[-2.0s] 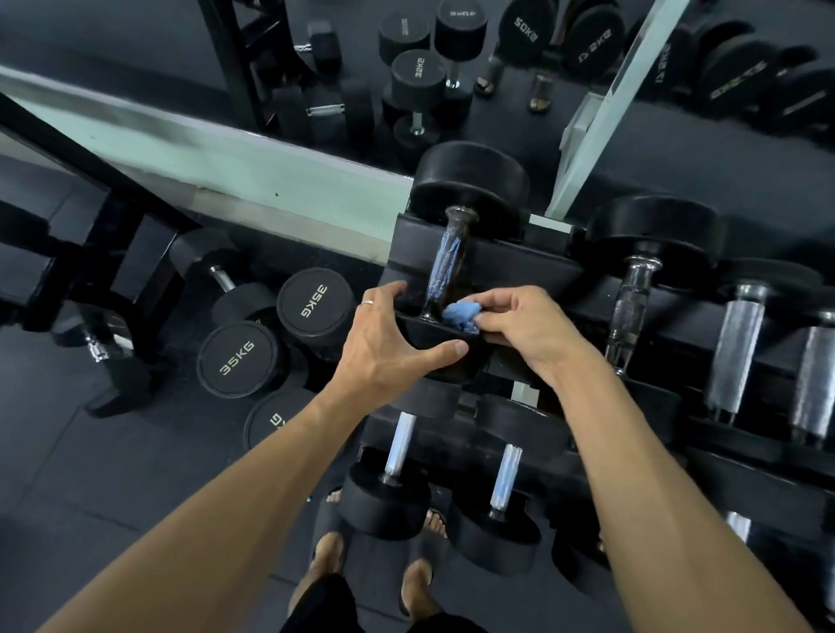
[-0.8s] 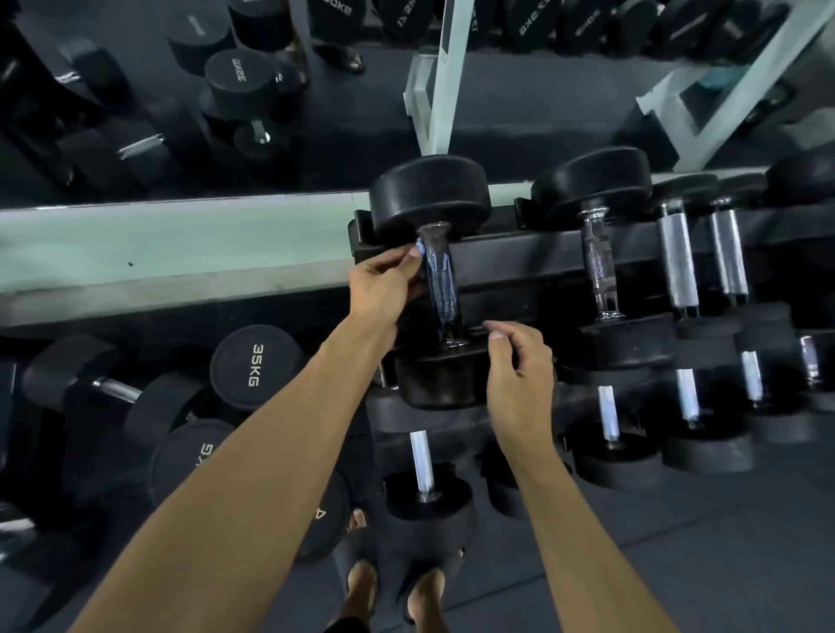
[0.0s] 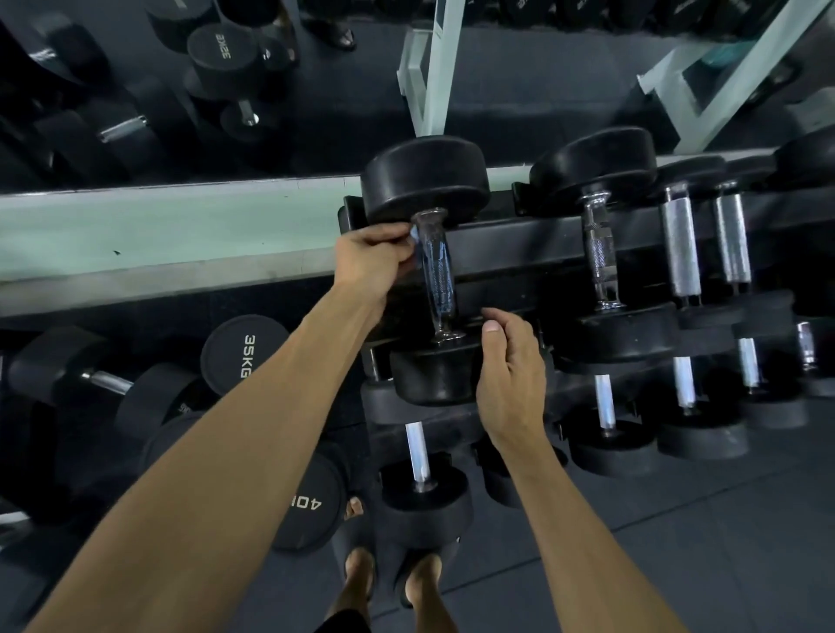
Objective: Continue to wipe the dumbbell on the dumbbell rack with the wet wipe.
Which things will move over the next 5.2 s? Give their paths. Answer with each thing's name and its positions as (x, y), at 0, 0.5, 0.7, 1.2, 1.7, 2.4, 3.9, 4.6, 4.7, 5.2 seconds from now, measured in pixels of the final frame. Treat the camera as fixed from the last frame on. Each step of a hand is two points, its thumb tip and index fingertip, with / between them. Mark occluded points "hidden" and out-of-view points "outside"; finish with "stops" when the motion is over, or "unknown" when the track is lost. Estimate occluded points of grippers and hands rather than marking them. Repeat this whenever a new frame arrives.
blue-stained wet wipe: (414, 234) hidden hidden hidden (432, 319) (432, 322) (429, 296) (430, 284) (436, 306) (444, 316)
left hand: (411, 251)/(412, 235) (417, 290)/(426, 274) (416, 286)/(425, 273) (426, 310)/(433, 297) (435, 327)/(431, 313) (431, 326)/(430, 314) (431, 299)/(423, 291) (432, 283)/(426, 274) (437, 308)/(432, 302) (443, 322)/(439, 316)
right hand: (494, 325)/(477, 308) (496, 324)/(477, 313) (501, 324)/(477, 313) (501, 322)/(478, 319) (503, 323)/(480, 321) (508, 324)/(481, 321) (492, 322)/(478, 318) (467, 332)/(483, 308) stops

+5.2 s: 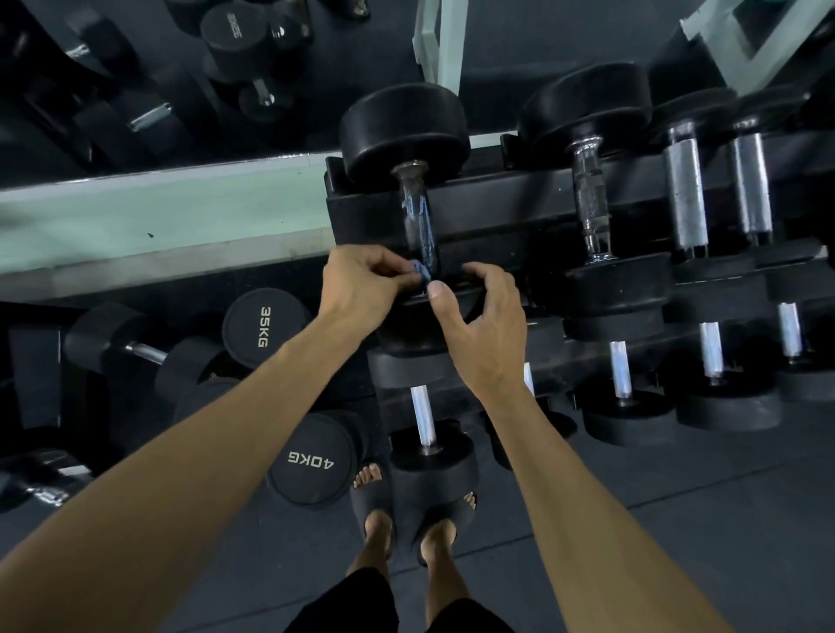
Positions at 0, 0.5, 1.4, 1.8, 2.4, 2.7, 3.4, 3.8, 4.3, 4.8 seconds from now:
blue-stained wet wipe: (420, 271) (420, 198) (413, 199) (422, 224) (439, 260) (420, 200) (429, 197) (437, 250) (429, 226) (503, 272)
left hand: (421, 278)/(415, 272) (420, 193)/(417, 183) (416, 200)/(410, 188) (424, 222)/(420, 210) (440, 259)/(439, 250) (425, 194)/(425, 186) (430, 196)/(434, 204) (435, 243)/(444, 245) (432, 218)/(436, 220) (498, 270)/(511, 265)
right hand: (438, 284)/(459, 266) (437, 285)/(457, 267) (439, 282)/(455, 269) (439, 282)/(455, 270) (442, 302)/(460, 265) (430, 306)/(458, 266) (427, 313)/(452, 271) (428, 319)/(458, 270) (426, 315)/(470, 264) (529, 320)/(563, 280)

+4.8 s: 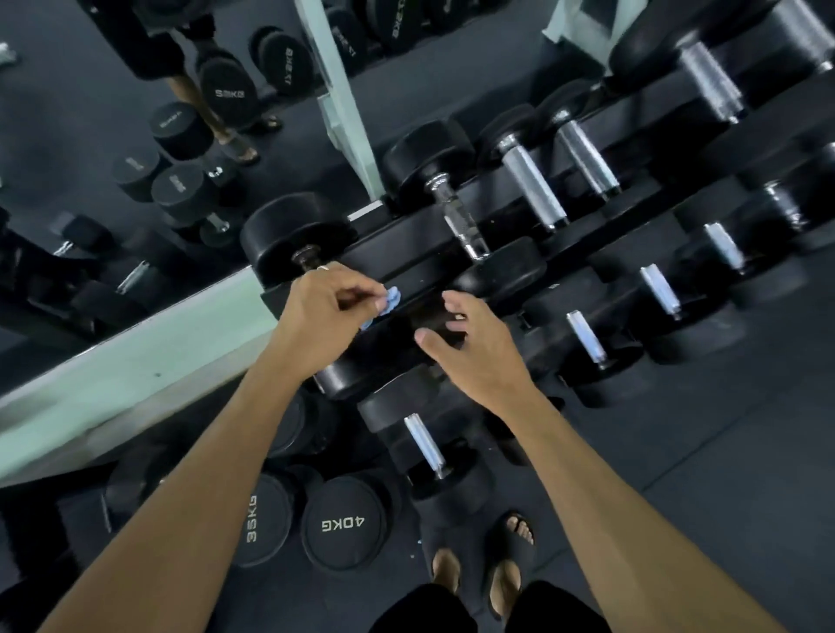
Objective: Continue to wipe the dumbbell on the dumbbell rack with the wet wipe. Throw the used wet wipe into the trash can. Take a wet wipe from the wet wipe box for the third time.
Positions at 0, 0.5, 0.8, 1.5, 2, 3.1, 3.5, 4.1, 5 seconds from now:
blue-stained wet wipe: (388, 301) (807, 324) outside outside outside outside outside hidden hidden
left hand: (382, 302)/(388, 294) (783, 319)/(792, 322) outside outside outside outside outside outside outside
right hand: (417, 329)/(443, 289) outside outside outside outside outside outside outside outside

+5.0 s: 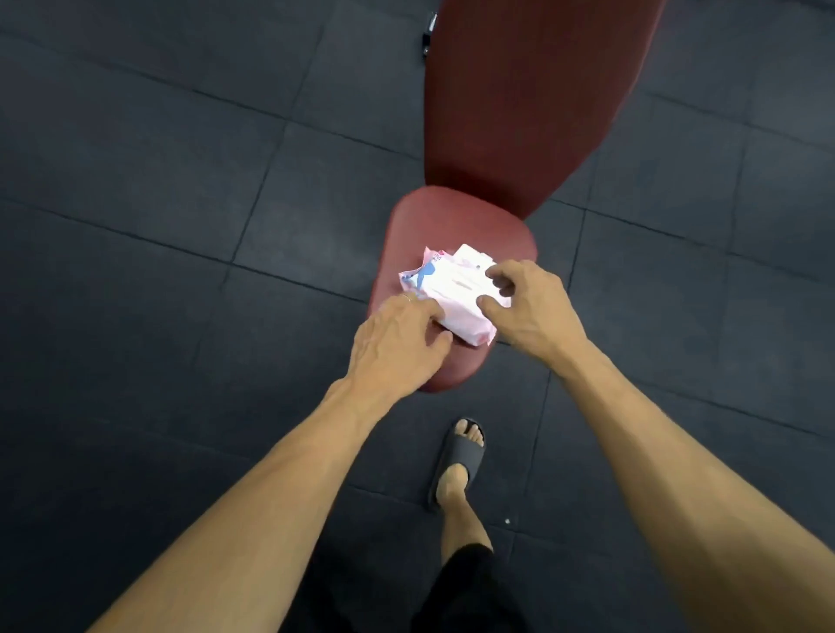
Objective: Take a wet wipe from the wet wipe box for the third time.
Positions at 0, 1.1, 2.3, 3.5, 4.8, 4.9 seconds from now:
white wet wipe: hidden hidden (468, 226) outside outside outside
left hand: (447, 329)/(440, 310) (440, 311)/(430, 294) (465, 230)/(466, 239) outside outside outside
right hand: (483, 299)/(488, 275) (470, 282)/(465, 289) (476, 201)/(475, 184) outside outside outside

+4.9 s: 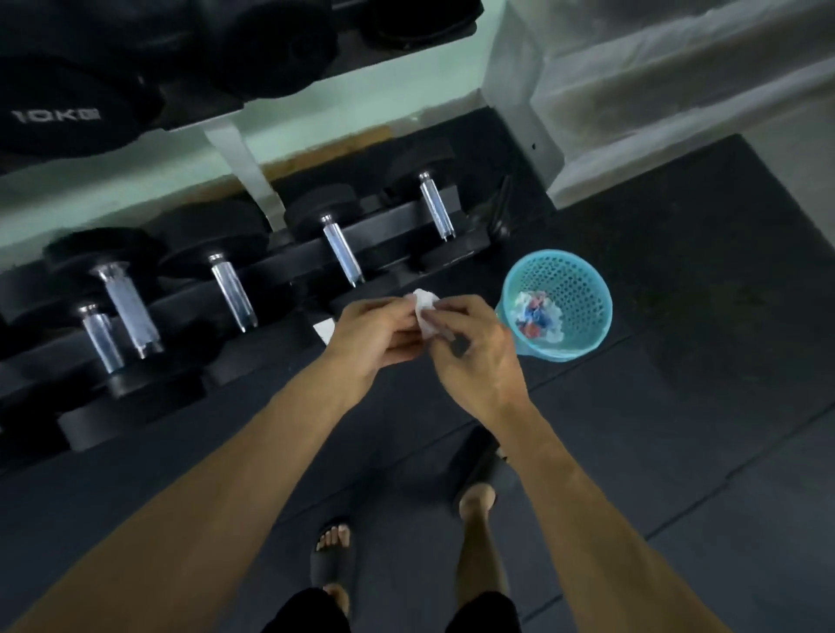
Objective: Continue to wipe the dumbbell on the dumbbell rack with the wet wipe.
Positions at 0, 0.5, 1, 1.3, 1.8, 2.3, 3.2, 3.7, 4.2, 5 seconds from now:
white wet wipe: (425, 312) (461, 214) (464, 198) (442, 185) (437, 202) (446, 208) (448, 206) (441, 214) (445, 218) (438, 193)
left hand: (421, 304)/(433, 308) (455, 204)/(460, 206) (462, 223)/(439, 225) (477, 219)/(418, 233) (481, 222)/(417, 226) (475, 226)/(419, 228) (482, 226)/(416, 234) (474, 226)/(414, 250) (476, 226)/(411, 247) (481, 227)/(412, 233)
right hand: (430, 332)/(419, 315) (463, 217)/(456, 201) (467, 195)/(461, 188) (446, 179)/(441, 176) (438, 202)/(437, 197) (439, 203)/(443, 210) (444, 205)/(444, 198) (440, 213)/(438, 209) (444, 218)/(443, 213) (437, 192)/(436, 186)

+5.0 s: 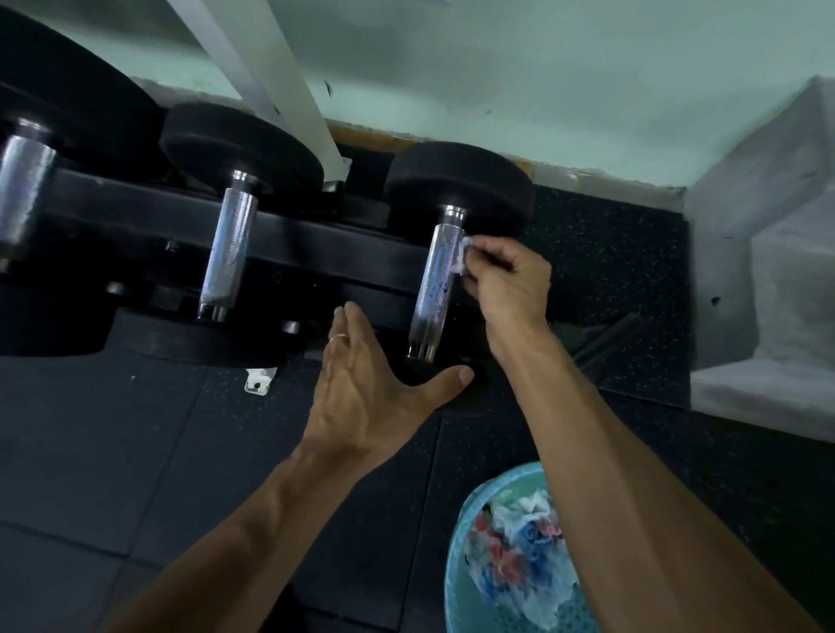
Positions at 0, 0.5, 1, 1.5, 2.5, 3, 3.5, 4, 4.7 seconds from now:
white wet wipe: (462, 256) (439, 327) (445, 290) (448, 276) (415, 232) (404, 270) (395, 320) (409, 256) (446, 318)
left hand: (475, 375)/(351, 291) (452, 382)/(346, 287) (439, 384)/(344, 284) (448, 384)/(344, 283) (452, 386)/(346, 282) (453, 387)/(348, 282) (449, 387)/(348, 284) (444, 382)/(344, 284) (441, 322)/(448, 293)
right hand: (465, 255)/(462, 240) (439, 331)/(432, 320) (439, 294)/(435, 279) (441, 282)/(436, 266) (501, 232)/(434, 241) (441, 311)/(421, 288) (433, 350)/(412, 336) (439, 303)/(424, 280) (462, 328)/(449, 307)

